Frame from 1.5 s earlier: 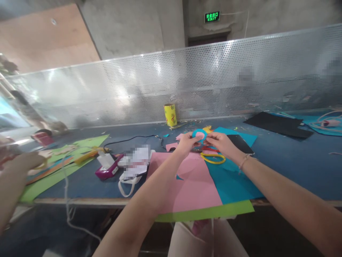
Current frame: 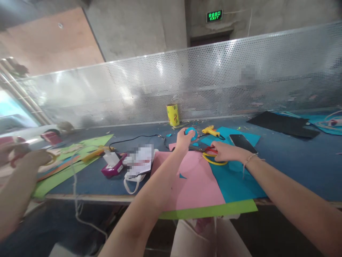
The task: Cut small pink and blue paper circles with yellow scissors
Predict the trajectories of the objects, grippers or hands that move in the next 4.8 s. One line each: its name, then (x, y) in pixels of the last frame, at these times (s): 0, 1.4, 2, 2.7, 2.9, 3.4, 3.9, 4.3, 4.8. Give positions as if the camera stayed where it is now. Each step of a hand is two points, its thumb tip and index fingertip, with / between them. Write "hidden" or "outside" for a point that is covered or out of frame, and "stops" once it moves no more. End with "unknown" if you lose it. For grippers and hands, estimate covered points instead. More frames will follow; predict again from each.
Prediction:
yellow and red handled scissors: (211, 153) hidden (217, 143) stops
blue paper circle with pink center: (191, 133) (188, 129) (190, 128) stops
left hand: (197, 132)/(192, 132) (195, 128)/(190, 129) (196, 131)/(191, 130) (198, 129)/(193, 131) (198, 128)/(193, 131) stops

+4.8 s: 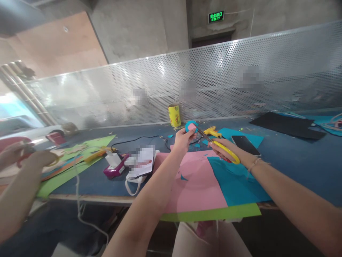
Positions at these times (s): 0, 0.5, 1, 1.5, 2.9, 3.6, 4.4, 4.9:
blue paper circle with pink center: (191, 127) (191, 126) (191, 126) (191, 126) (191, 125) (189, 125) (200, 135) (206, 143)
left hand: (197, 128)/(194, 130) (197, 127)/(192, 130) (197, 128)/(193, 129) (197, 128)/(192, 129) (197, 127)/(192, 129) (194, 127)/(190, 128) (206, 139)/(202, 137) (209, 149)/(206, 147)
right hand: (205, 144)/(213, 150) (205, 144)/(213, 150) (206, 143)/(213, 150) (206, 144)/(211, 150) (206, 144)/(211, 150) (206, 143)/(212, 146) (207, 138)/(211, 141) (209, 138)/(212, 136)

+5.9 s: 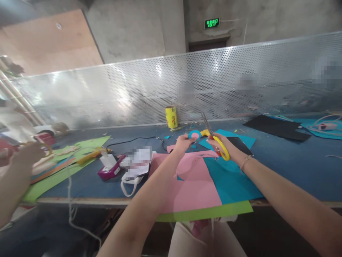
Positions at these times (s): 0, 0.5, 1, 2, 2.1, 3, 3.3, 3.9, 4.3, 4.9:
blue paper circle with pink center: (194, 135) (190, 128) stops
left hand: (200, 138)/(193, 141) (194, 129)/(190, 132) (194, 129)/(191, 131) (196, 129)/(192, 131) (196, 128)/(192, 131) (196, 129)/(192, 130) (196, 129)/(193, 130) (197, 129)/(193, 131) (196, 128)/(192, 130) (195, 129)/(190, 131)
right hand: (205, 141)/(208, 140) (203, 143)/(209, 146) (200, 146)/(208, 150) (202, 144)/(208, 150) stops

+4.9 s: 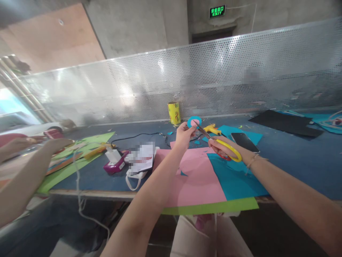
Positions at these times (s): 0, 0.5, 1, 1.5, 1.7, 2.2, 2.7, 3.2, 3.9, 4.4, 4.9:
yellow and red handled scissors: (218, 143) (218, 143) (218, 142) (218, 143) (218, 143) (218, 143) (218, 143) (211, 151) stops
blue paper circle with pink center: (195, 122) (196, 122) (195, 122) (195, 122) (195, 122) (195, 122) (192, 122) (191, 122) (204, 129) stops
left hand: (199, 125)/(193, 127) (200, 125)/(194, 126) (199, 124)/(194, 127) (199, 125)/(195, 126) (200, 125)/(195, 126) (200, 125)/(195, 125) (196, 124)/(192, 126) (194, 124)/(190, 125) (208, 131)/(203, 132) (209, 132)/(203, 133) (210, 134)/(206, 133)
right hand: (207, 139)/(213, 148) (207, 139)/(213, 149) (208, 139)/(215, 149) (205, 139)/(214, 148) (205, 139)/(214, 149) (205, 139)/(214, 148) (206, 142)/(214, 148) (207, 151)/(204, 149) (206, 138)/(206, 138) stops

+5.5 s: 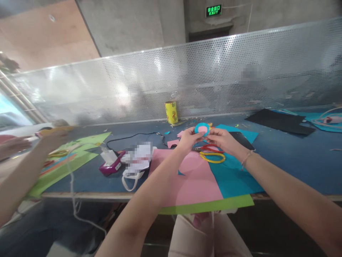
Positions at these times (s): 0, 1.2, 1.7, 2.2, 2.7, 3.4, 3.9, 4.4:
yellow and red handled scissors: (210, 152) (208, 152) (211, 154) (211, 151) (212, 143) stops
blue paper circle with pink center: (202, 129) (195, 128) (190, 128) (188, 123) (183, 123) (187, 123) stops
left hand: (208, 133)/(203, 132) (199, 132)/(195, 131) (195, 129)/(191, 127) (189, 125)/(186, 126) (186, 125)/(182, 128) (192, 124)/(186, 128) stops
right hand: (205, 137)/(207, 137) (206, 153)/(209, 151) (211, 160)/(212, 154) (209, 152)/(214, 150) (205, 144)/(210, 145) (203, 142)/(206, 142) (203, 141)/(207, 141) (203, 139)/(207, 141)

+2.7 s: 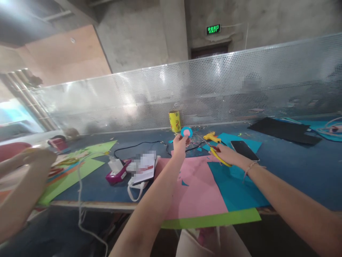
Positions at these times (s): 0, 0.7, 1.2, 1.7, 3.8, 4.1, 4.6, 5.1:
blue paper circle with pink center: (186, 132) (191, 133) (191, 135) (191, 134) (191, 134) (191, 133) stops
left hand: (190, 134)/(185, 137) (196, 134)/(190, 137) (195, 133)/(192, 136) (197, 134)/(192, 136) (194, 137)/(191, 136) (196, 135)/(191, 136) (196, 132)/(193, 137) (198, 134)/(197, 139)

